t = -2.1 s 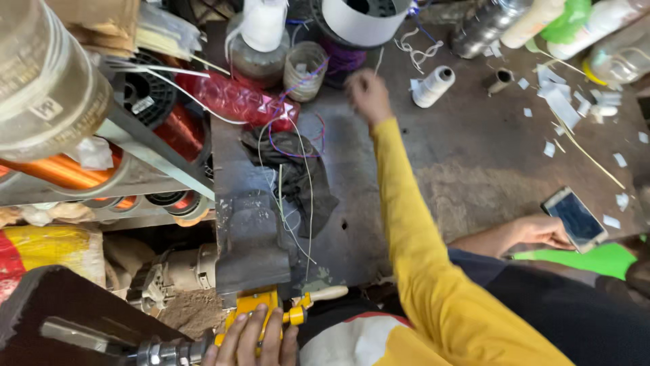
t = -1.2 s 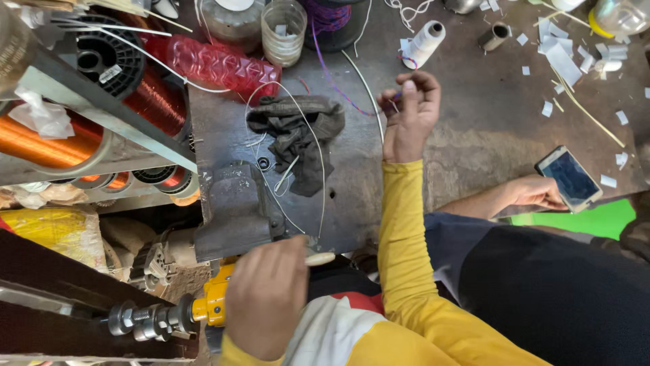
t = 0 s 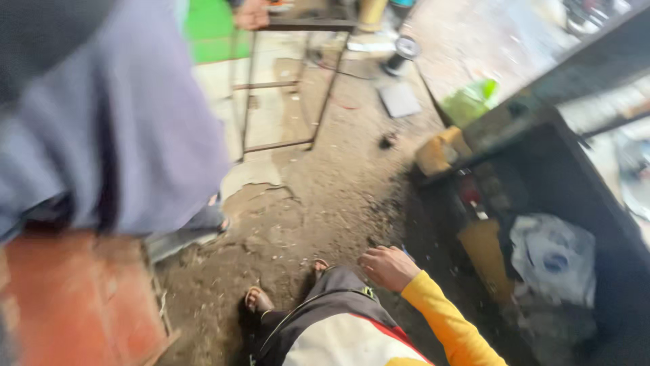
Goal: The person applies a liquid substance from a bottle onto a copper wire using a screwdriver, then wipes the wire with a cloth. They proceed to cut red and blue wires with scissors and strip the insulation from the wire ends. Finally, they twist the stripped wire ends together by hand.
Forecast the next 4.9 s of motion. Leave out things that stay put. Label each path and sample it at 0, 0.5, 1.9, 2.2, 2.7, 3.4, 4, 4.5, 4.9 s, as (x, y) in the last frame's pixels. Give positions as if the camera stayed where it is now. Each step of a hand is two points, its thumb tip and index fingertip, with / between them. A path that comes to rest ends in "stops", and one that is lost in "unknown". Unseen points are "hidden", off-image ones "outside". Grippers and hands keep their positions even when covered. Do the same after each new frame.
black-handled metal scissors: hidden outside outside (558, 230) (304, 255) outside outside stops
left hand: (100, 299)/(96, 300) (555, 211)/(564, 185) (532, 260)/(516, 254) (489, 302)/(469, 300) (240, 346)/(229, 349) outside outside outside outside
right hand: (362, 268)/(360, 262) (570, 316)/(569, 309) outside (565, 238)/(546, 232) (339, 260)/(308, 256) outside outside outside outside

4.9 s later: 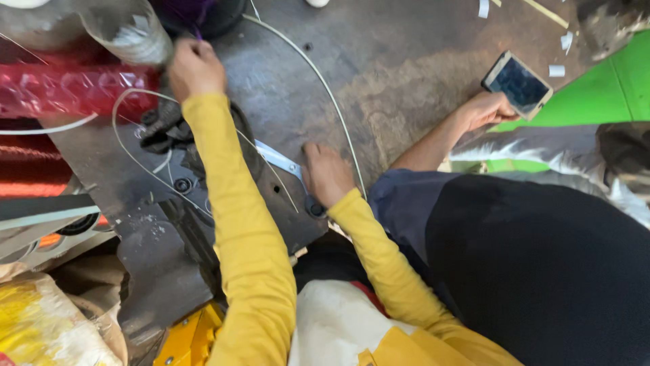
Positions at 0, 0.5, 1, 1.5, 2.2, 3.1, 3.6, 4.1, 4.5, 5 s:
black-handled metal scissors: (296, 170) (301, 175) (210, 130) (130, 52) (337, 297) outside outside outside stops
red insulated wire: (199, 37) (170, 21) (131, 2) outside hidden outside outside outside outside outside
blue insulated wire: (199, 37) (170, 21) (131, 2) outside hidden outside outside outside outside outside
left hand: (203, 45)/(199, 50) (150, 6)/(127, 5) outside outside unknown
right hand: (304, 169)/(306, 151) (312, 212)/(312, 181) (219, 161)/(203, 149) (133, 81)/(121, 74) (279, 313)/(311, 231) outside outside outside outside outside

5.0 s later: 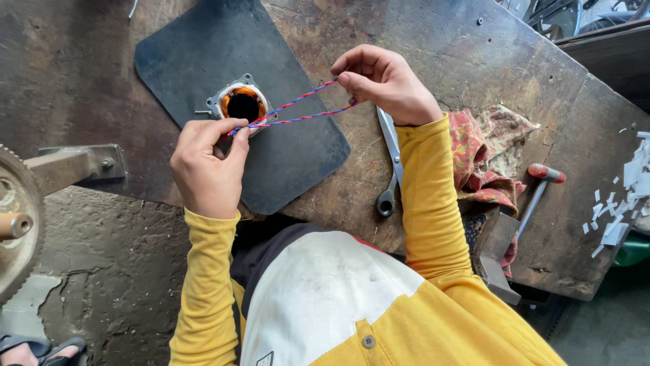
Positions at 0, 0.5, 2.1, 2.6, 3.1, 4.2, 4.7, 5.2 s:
black-handled metal scissors: (395, 158) (395, 158) (395, 158) (395, 158) (395, 158) (427, 178) (410, 209) (408, 224)
red insulated wire: (305, 107) (333, 197) (370, 282) (446, 186) (419, 149) (384, 244) (376, 206) (413, 197)
blue insulated wire: (305, 107) (330, 193) hidden (421, 186) (443, 144) (424, 147) stops
left hand: (246, 129)/(238, 118) (324, 167)/(326, 149) (390, 265)/(389, 260) (435, 184)/(441, 174) (415, 160)/(412, 157) (389, 214)/(395, 200) (382, 192)/(377, 184) (395, 195)/(395, 189)
right hand: (344, 81)/(338, 72) (351, 161)/(342, 145) unknown

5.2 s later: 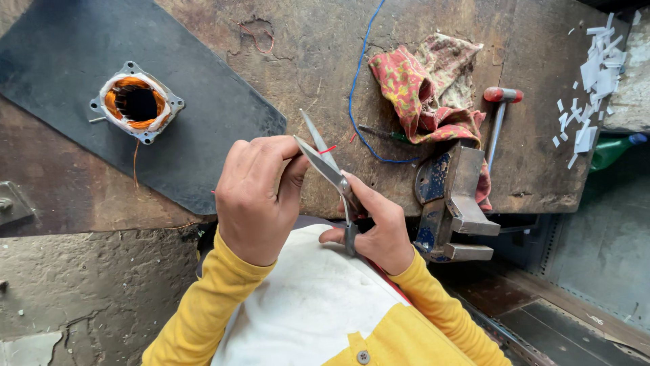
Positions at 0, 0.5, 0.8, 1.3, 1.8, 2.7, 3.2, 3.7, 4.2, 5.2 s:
black-handled metal scissors: (342, 184) (351, 180) (363, 160) (375, 150) (375, 150) (359, 152) (356, 179) (354, 196) (370, 184) (345, 167)
red insulated wire: (325, 151) (317, 155) (283, 164) (317, 207) (345, 185) (315, 151) (330, 155) (355, 164) (348, 155) (364, 9)
blue insulated wire: (350, 100) (350, 100) (350, 100) (350, 100) (350, 100) (350, 100) (350, 100) (350, 100) (350, 100) (368, 80)
left hand: (307, 155)/(301, 148) (308, 156)/(305, 148) (300, 156)/(296, 148) (316, 156)/(332, 127) (215, 183)/(205, 159) (307, 161)/(304, 147) (318, 160)/(313, 152) (332, 172)/(333, 158) (335, 163)/(335, 150) (350, 81)/(348, 37)
right hand: (322, 241)/(345, 172) (345, 217)/(361, 170) (346, 213)/(380, 161) (294, 219)/(291, 183) (413, 172)/(417, 158) (348, 191)/(377, 161) (349, 236)/(352, 194) (323, 245)/(356, 187) (348, 218)/(383, 177) (358, 102)/(368, 101)

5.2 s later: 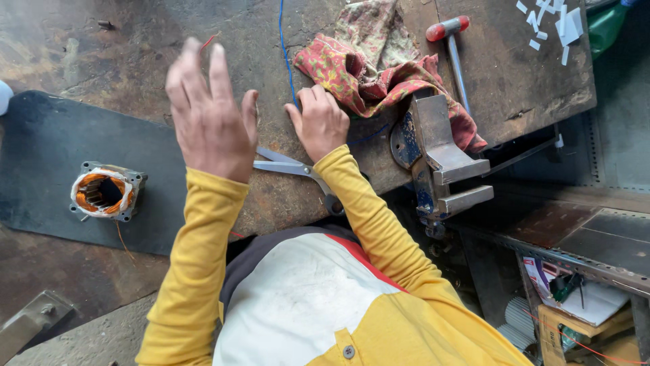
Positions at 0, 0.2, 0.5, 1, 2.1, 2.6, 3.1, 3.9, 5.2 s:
black-handled metal scissors: (307, 170) (307, 170) (307, 170) (307, 170) (319, 191) (315, 178) (339, 162) (318, 145) (330, 148)
red insulated wire: (208, 43) (213, 133) stops
blue insulated wire: (291, 83) (283, 99) (280, 99) (233, 150) (201, 180) (215, 185) (214, 168) (208, 230) (196, 222)
left hand: (253, 99)/(224, 66) (279, 148)/(281, 144) (274, 126)/(275, 123) (224, 92)/(238, 90) (261, 174)/(256, 158) (263, 175)/(256, 166) (253, 173)/(249, 166) (46, 223)/(76, 180) (271, 168)/(268, 156)
right hand: (291, 107)/(300, 102) (289, 122)/(297, 119) (292, 123)/(300, 115) (291, 188)/(291, 175) (311, 247)/(322, 199) (303, 217)/(323, 185) (332, 210)/(347, 169) (295, 221)/(284, 215) (348, 191)/(355, 163)

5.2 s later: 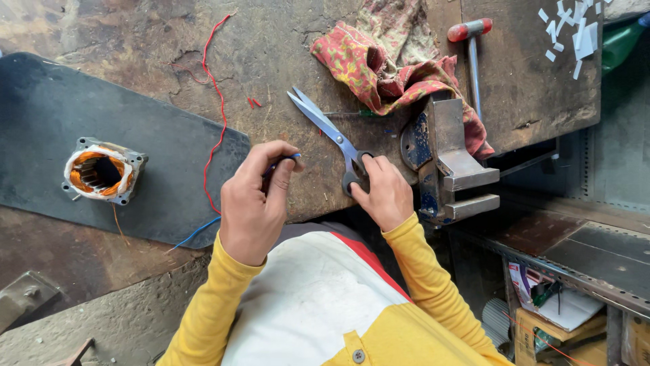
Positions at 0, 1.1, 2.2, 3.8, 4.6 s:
black-handled metal scissors: (341, 141) (340, 191) (341, 141) (330, 143) (330, 143)
blue insulated wire: (218, 218) (216, 185) (212, 196) (239, 134) (287, 103)
red and yellow patterned cloth: (384, 61) (384, 61) (384, 61) (384, 61) (377, 35)
left hand: (289, 161)/(287, 147) (311, 177)/(309, 165) (295, 182)/(287, 175) (223, 229)/(202, 212) (128, 258)/(133, 246)
right hand: (354, 187)/(364, 159) (322, 240)/(343, 203) (355, 185)/(367, 154) (206, 185)/(196, 177) (364, 72)/(365, 49)

